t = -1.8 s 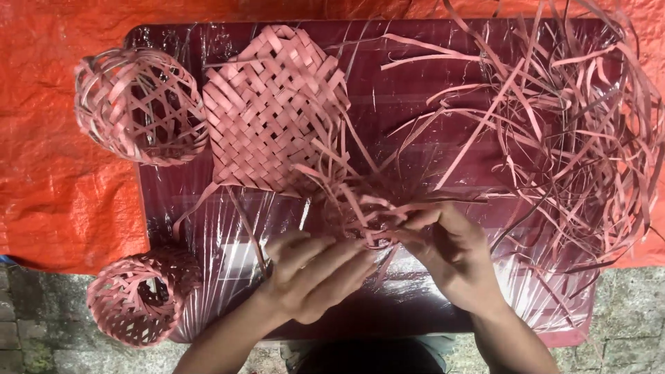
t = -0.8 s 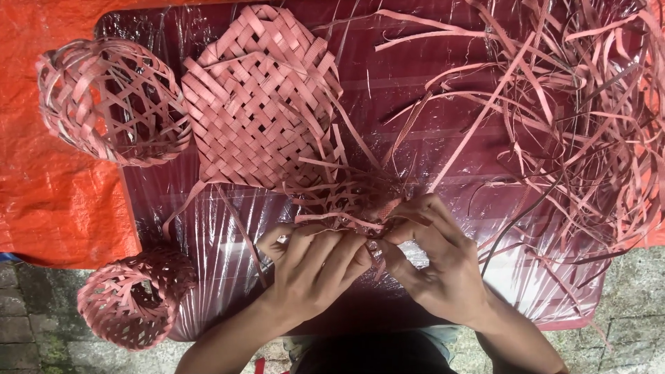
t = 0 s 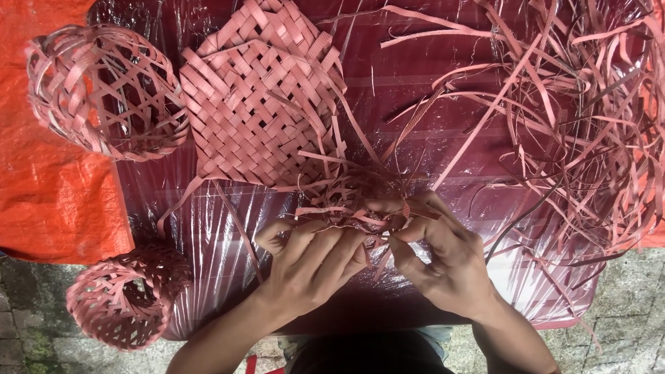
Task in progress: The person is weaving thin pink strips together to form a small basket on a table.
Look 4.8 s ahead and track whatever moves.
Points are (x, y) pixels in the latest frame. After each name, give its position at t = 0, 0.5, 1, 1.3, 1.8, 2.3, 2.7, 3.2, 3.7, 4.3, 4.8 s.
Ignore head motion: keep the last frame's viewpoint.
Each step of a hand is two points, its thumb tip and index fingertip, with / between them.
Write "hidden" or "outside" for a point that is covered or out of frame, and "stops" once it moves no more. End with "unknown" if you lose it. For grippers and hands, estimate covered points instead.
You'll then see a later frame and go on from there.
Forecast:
unfinished pink woven basket with loose strip ends: (359, 203) (362, 199) (360, 199) (361, 202) (353, 201) (352, 208) (356, 210) (362, 212) (359, 211) (338, 212) (338, 214)
left hand: (356, 237)/(356, 237) (371, 236)/(372, 234) (371, 243)/(371, 237) (378, 250)/(373, 250) (377, 246)/(366, 250) (370, 250)/(370, 252) (371, 248)/(370, 250) (374, 254)/(369, 256) (370, 255)/(376, 248) (342, 242)/(340, 239) (350, 248)/(335, 252)
right hand: (398, 243)/(400, 254) (394, 243)/(397, 244) (380, 242)/(403, 219) (377, 243)/(396, 222) (414, 240)/(427, 206) (405, 239)/(409, 223) (405, 231)/(423, 216) (394, 249)/(403, 224) (393, 267)/(407, 201) (402, 268)/(409, 271) (386, 243)/(393, 232)

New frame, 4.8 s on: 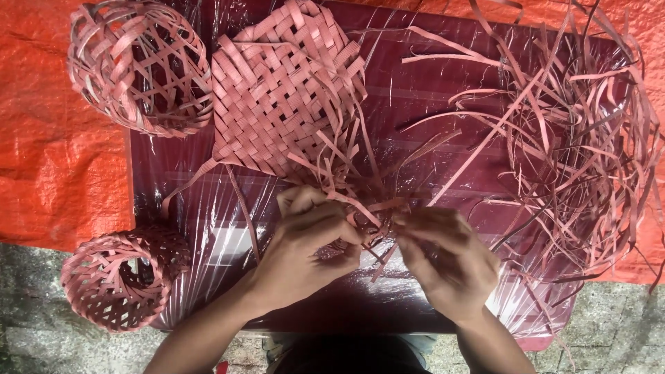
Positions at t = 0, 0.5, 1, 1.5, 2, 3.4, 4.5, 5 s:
left hand: (363, 247)/(350, 249) (377, 249)/(362, 248) (373, 247)/(357, 250) (368, 240)/(350, 243) (376, 244)/(368, 243) (366, 243)/(368, 228) (370, 254)/(367, 205) (354, 238)/(368, 212)
right hand: (402, 242)/(411, 233) (401, 239)/(393, 240) (398, 242)/(391, 240) (399, 266)/(385, 245) (391, 256)/(396, 251) (382, 267)/(394, 252) (380, 250)/(400, 212) (388, 243)/(395, 215)

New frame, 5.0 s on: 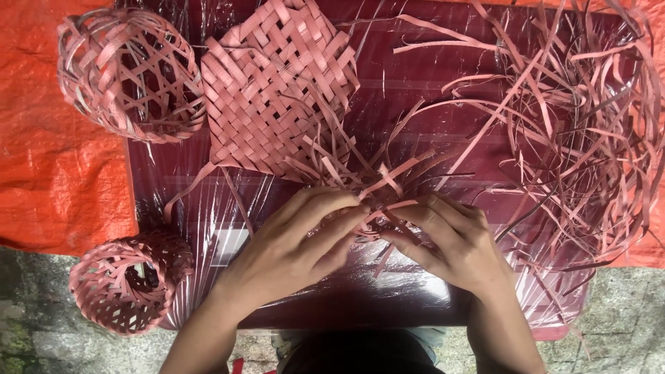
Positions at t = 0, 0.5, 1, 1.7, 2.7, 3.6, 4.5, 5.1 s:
unfinished pink woven basket with loose strip ends: (364, 211) (371, 204) (371, 203) (371, 212) (367, 222) (399, 273) (382, 242) (382, 256)
left hand: (352, 236)/(363, 210) (343, 222)/(364, 210) (375, 240)/(377, 218) (328, 266)/(291, 206) (375, 257)/(329, 190) outside/(379, 237) (379, 308)/(354, 188) (369, 329)/(351, 208)
right hand: (387, 241)/(392, 212) (389, 244)/(394, 213) (399, 231)/(402, 208) (412, 262)/(422, 247) (442, 285)/(446, 281) (462, 232)/(424, 228) (413, 286)/(406, 195) (416, 270)/(376, 217)

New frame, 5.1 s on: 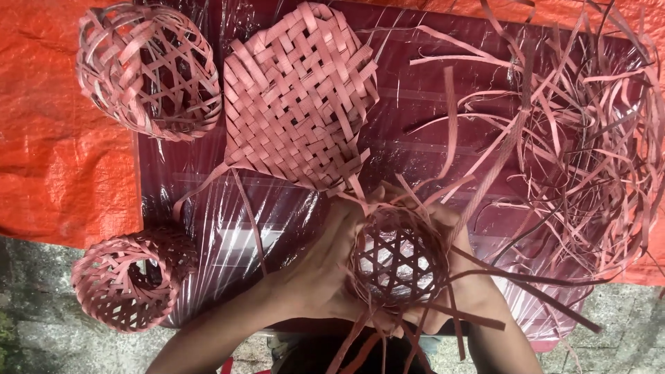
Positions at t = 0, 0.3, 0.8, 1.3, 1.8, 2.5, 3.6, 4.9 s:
unfinished pink woven basket with loose strip ends: (397, 258) (398, 258) (397, 257) (399, 256) (417, 263) (397, 268) (400, 241) (414, 255)
left hand: (380, 330)/(367, 209) (336, 270)/(373, 219) (356, 258)/(381, 217) (368, 296)/(369, 201) (371, 326)/(396, 232) (374, 240)/(385, 220) (365, 262)/(378, 183) (393, 265)/(392, 260)
right hand: (433, 273)/(391, 219) (440, 243)/(389, 242) (417, 275)/(401, 224) (410, 323)/(432, 220) (429, 215)/(411, 203) (401, 227)/(388, 208) (411, 295)/(420, 193) (452, 279)/(408, 200)

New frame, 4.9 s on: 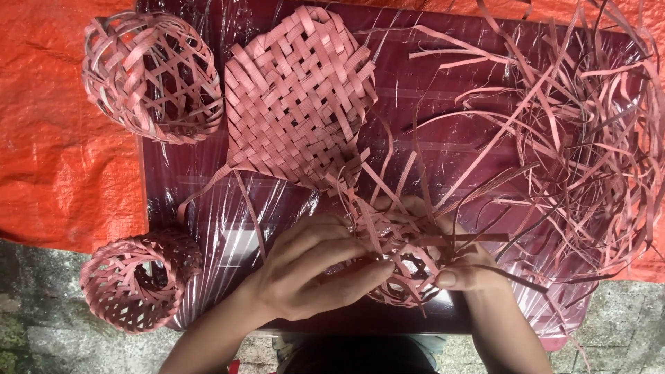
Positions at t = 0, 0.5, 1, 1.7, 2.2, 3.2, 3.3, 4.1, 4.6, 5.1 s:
unfinished pink woven basket with loose strip ends: (403, 260) (412, 245) (408, 244) (420, 234) (413, 226) (424, 240) (420, 236) (412, 227) (420, 254) (405, 272)
left hand: (383, 270)/(379, 265) (408, 302)/(393, 258) (394, 254)/(392, 265) (405, 269)/(392, 271) (402, 274)/(393, 232) (389, 286)/(369, 262) (379, 262)/(370, 244) (385, 271)/(382, 259) (391, 290)/(373, 222) (331, 283)/(345, 237)
right hand: (441, 283)/(398, 204) (441, 270)/(410, 196) (430, 186)/(392, 198) (448, 266)/(414, 192) (415, 260)/(440, 250) (459, 245)/(426, 187) (453, 257)/(424, 186) (440, 180)/(385, 188) (421, 302)/(453, 214) (452, 244)/(391, 218)

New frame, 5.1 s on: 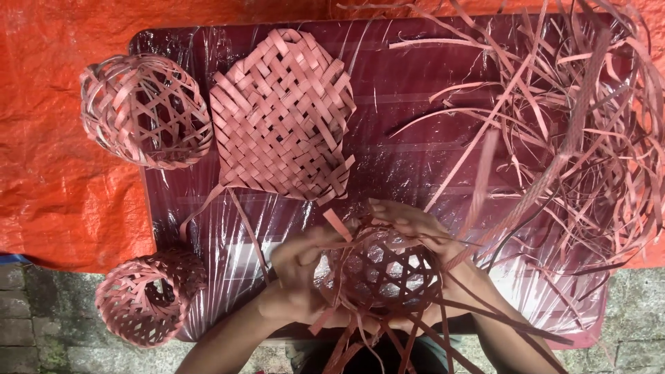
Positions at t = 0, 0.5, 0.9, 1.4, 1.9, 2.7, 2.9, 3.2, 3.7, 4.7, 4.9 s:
unfinished pink woven basket with loose strip ends: (392, 272) (372, 269) (376, 267) (376, 276) (373, 265) (372, 243) (368, 253) (377, 251) (370, 245) stops
left hand: (314, 288)/(317, 242) (328, 317)/(328, 225) (358, 305)/(363, 214) (337, 314)/(332, 226) (359, 308)/(326, 217) (350, 292)/(329, 198) (356, 302)/(322, 216) (366, 296)/(353, 275) (362, 272)/(347, 264) (361, 263)/(342, 255) (355, 256)/(337, 249)
right hand: (444, 241)/(382, 220) (404, 338)/(390, 220) (422, 311)/(392, 224) (433, 267)/(374, 236) (431, 281)/(389, 229) (395, 269)/(387, 195) (400, 288)/(395, 211) (399, 293)/(393, 210) (381, 283)/(374, 203) (407, 274)/(379, 196) (420, 285)/(388, 199)

